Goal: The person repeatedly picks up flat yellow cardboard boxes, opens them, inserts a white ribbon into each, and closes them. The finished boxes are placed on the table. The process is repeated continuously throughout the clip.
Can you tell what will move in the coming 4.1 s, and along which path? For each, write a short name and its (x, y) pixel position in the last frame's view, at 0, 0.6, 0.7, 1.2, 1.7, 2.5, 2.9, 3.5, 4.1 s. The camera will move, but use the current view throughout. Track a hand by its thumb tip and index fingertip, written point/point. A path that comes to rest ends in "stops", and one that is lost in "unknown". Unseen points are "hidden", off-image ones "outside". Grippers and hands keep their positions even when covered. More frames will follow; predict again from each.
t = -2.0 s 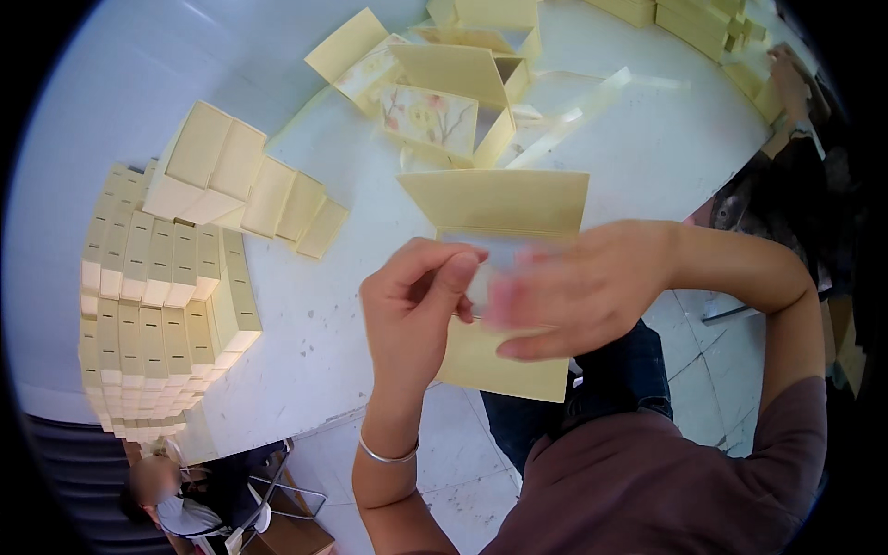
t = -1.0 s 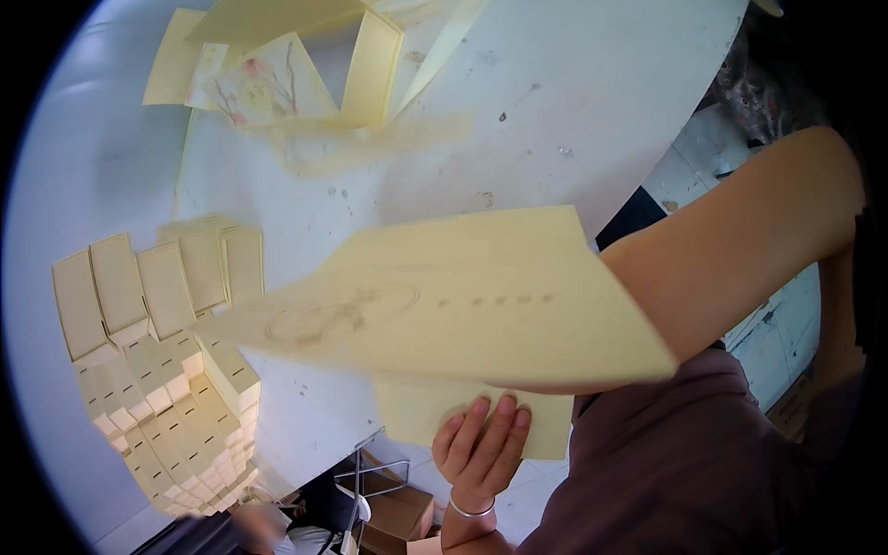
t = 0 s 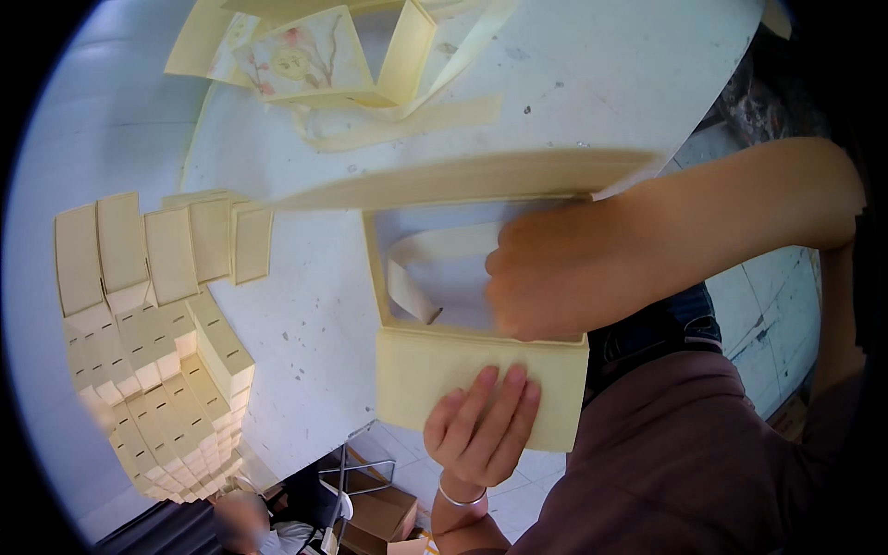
yellow cardboard gift box: (475, 284) (484, 243) (479, 242) (469, 255) (598, 52) hidden hidden hidden hidden
white satin ribbon: (423, 253) (444, 230) (439, 230) (496, 342) hidden hidden hidden hidden hidden
yellow cardboard gift box: (80, 264) (80, 264) (80, 264) (80, 264) (80, 264) (99, 295) (68, 294) (435, 287) (477, 263)
left hand: (522, 403)/(528, 384) (544, 324)/(502, 327) (548, 305)/(507, 300) (509, 365)/(508, 366) (432, 381)/(424, 384) (106, 340)/(105, 335) (91, 337)/(91, 325) (372, 301)/(405, 270) (375, 148)/(372, 169)
right hand: (557, 306)/(562, 294) (548, 287)/(559, 281) (548, 285)/(554, 289) (526, 236)/(490, 245) (656, 78)/(671, 81) (375, 113)/(268, 68) (85, 343)/(56, 275) (470, 346)/(385, 300) (507, 223)/(483, 177)

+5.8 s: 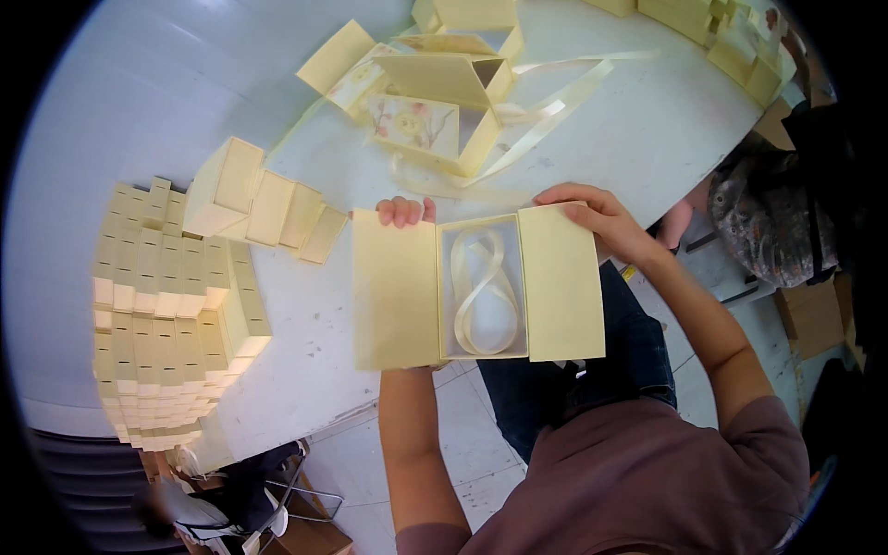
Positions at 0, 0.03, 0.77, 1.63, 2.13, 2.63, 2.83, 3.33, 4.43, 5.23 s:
yellow cardboard gift box: (481, 286) (479, 284) (437, 301) (450, 285) (450, 285) (486, 314) (495, 336) (454, 308) (462, 270) (461, 276)
white satin ribbon: (483, 291) (483, 291) (483, 291) (477, 127) (466, 264) (518, 347) (628, 205) (495, 319) (513, 269) (539, 215)
left hand: (383, 204)/(402, 220) (375, 205)/(393, 220) (397, 404)/(375, 387) (354, 292)/(380, 296) (419, 346)/(384, 314) (498, 398)/(483, 359) (489, 409)/(475, 384) (476, 387)/(440, 370) (453, 354)/(441, 347) (388, 390)/(337, 358)
right hand: (565, 209)/(540, 205) (563, 211)/(539, 208) (511, 299)/(504, 275) (483, 123)/(462, 112) (448, 274)/(436, 277) (487, 301)/(475, 307) (490, 311)/(480, 315) (460, 297)/(454, 303) (485, 277)/(474, 280) (509, 241)/(494, 221)

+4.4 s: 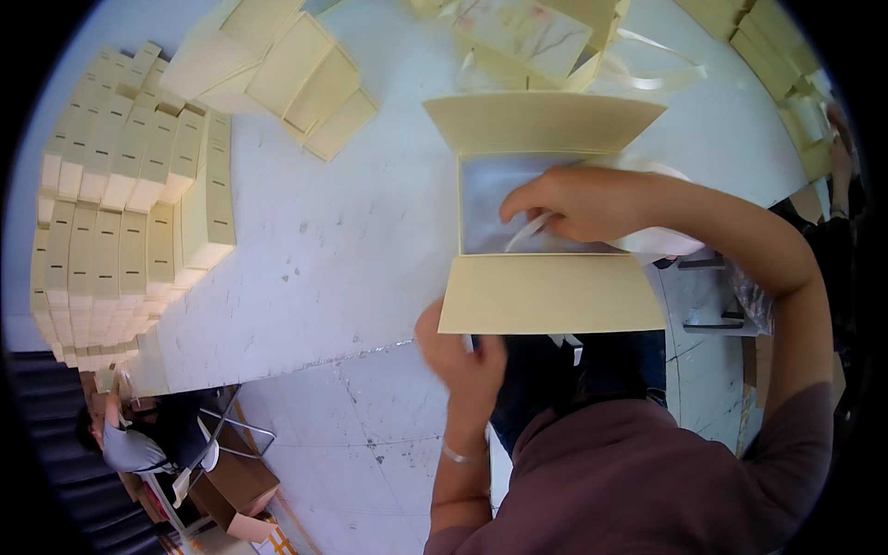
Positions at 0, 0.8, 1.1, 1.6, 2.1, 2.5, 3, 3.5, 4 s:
yellow cardboard gift box: (541, 215) (545, 222) (545, 222) (545, 222) (536, 213) (492, 229) (469, 248) stops
white satin ribbon: (530, 230) (656, 179) (637, 157) (727, 172) (601, 216) (514, 212) (516, 202) (510, 203) (507, 206)
left hand: (477, 314)/(466, 304) (439, 366)/(362, 304) (522, 193)/(531, 190) (540, 218)/(526, 168) (542, 326)/(575, 296) (450, 347)/(490, 335) (460, 364)/(478, 359) stops
right hand: (553, 231)/(537, 231) (682, 203)/(667, 173) (691, 184)/(672, 166) (819, 217)/(783, 214) (634, 204)/(613, 230) (559, 234)/(557, 233) (546, 251)/(530, 254) (544, 256)/(538, 257) (544, 256)/(537, 264)

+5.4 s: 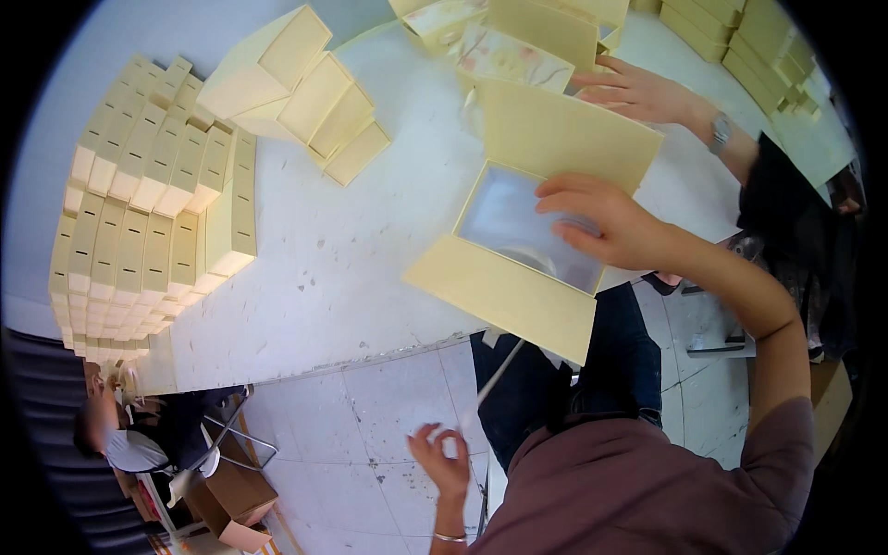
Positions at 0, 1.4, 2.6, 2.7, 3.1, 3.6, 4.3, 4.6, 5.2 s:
yellow cardboard gift box: (534, 229) (710, 140) stops
white satin ribbon: (502, 368) (669, 256) stops
yellow cardboard gift box: (264, 62) (480, 260) (501, 254) (481, 264) (492, 240) (526, 235) stops
white satin ribbon: hidden hidden (488, 268) (488, 268) (493, 253) (524, 206) (522, 57) (478, 147) (517, 227)
left hand: (460, 435)/(456, 435) (415, 298)/(421, 289) (405, 184)/(421, 199) (358, 179)/(386, 210) (438, 93)/(446, 137) (397, 310)/(342, 283) (459, 278)/(498, 293) (422, 273)/(412, 277) (483, 284)/(477, 292)
right hand: (564, 241)/(544, 216) (536, 236)/(539, 153) (578, 235)/(558, 219) (582, 252)/(577, 206) (524, 277)/(496, 264) (496, 199)/(502, 221) outside/(568, 15) (535, 101)/(525, 87) (538, 170)/(528, 151)

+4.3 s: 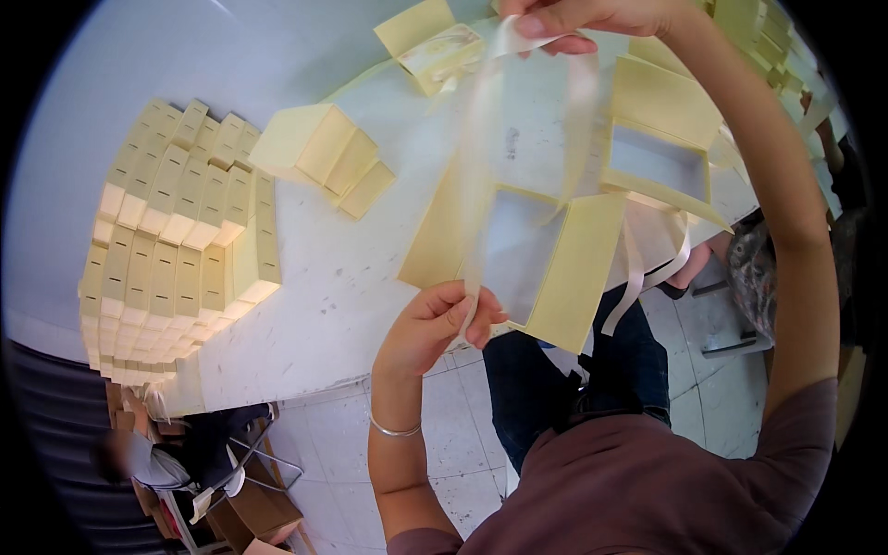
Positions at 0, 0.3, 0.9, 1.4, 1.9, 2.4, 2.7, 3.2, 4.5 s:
yellow cardboard gift box: (513, 254) (513, 254) (513, 254) (503, 255) (539, 328) (544, 336) (543, 331) (528, 295) (549, 253)
white satin ribbon: (486, 111) (459, 188) (498, 249) (512, 245) (494, 332) (517, 349) (510, 333) hidden (572, 273)
left hand: (457, 294)/(491, 305) (426, 291)/(417, 295) (478, 298)/(475, 306) (544, 336)/(537, 302) (493, 380)/(501, 372) (491, 384)/(500, 372) (491, 383)/(501, 370) (493, 363)/(487, 352) (359, 399)/(343, 390)
right hand: (517, 45)/(527, 62) (504, 143)/(498, 130) (512, 200)/(504, 185) (514, 242)/(513, 254) (543, 329)/(542, 319) (547, 335)/(549, 324) (558, 325)/(560, 317) (540, 340)/(541, 335) (605, 245)/(589, 235)

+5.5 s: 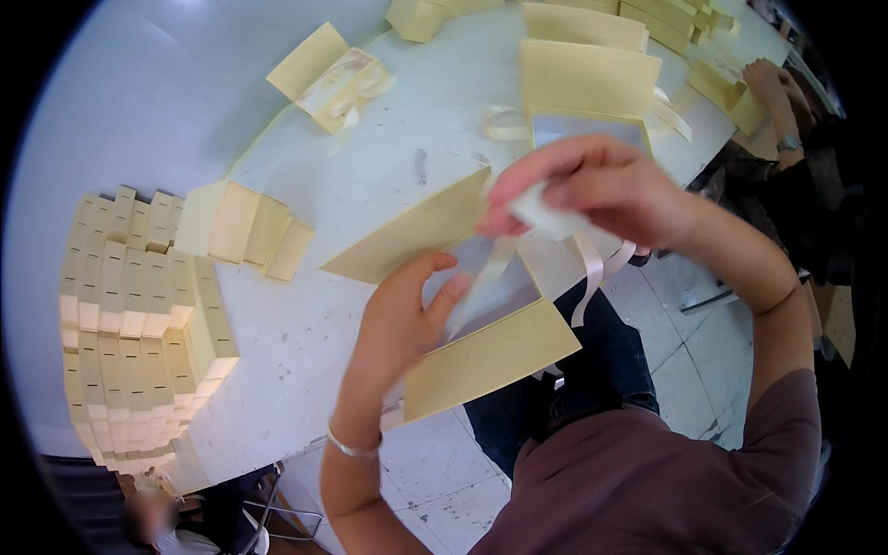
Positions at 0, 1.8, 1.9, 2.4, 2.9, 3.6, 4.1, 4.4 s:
yellow cardboard gift box: (465, 291) (480, 341) (488, 334) (474, 286) (473, 270) (531, 192) (508, 125) (508, 125)
white satin ribbon: (520, 229) hidden (399, 403) (483, 312) (548, 352) (568, 283) stops
yellow cardboard gift box: (218, 221) (218, 221) (218, 221) (218, 221) (218, 221) (218, 221) (208, 235) (373, 325)
left hand: (459, 276)/(451, 275) (488, 407)/(502, 377) (487, 405)/(499, 374) (526, 384)/(516, 370) (536, 378)/(531, 374) (329, 333)/(271, 325) (209, 293)/(202, 280) (327, 379)/(328, 355)
right hand: (558, 200)/(498, 199) (525, 329)/(525, 325) (527, 328)/(527, 324) (530, 308)/(531, 311) (506, 272)/(491, 282) (557, 194)/(557, 184) (610, 162)/(594, 147) (446, 315)/(410, 246)

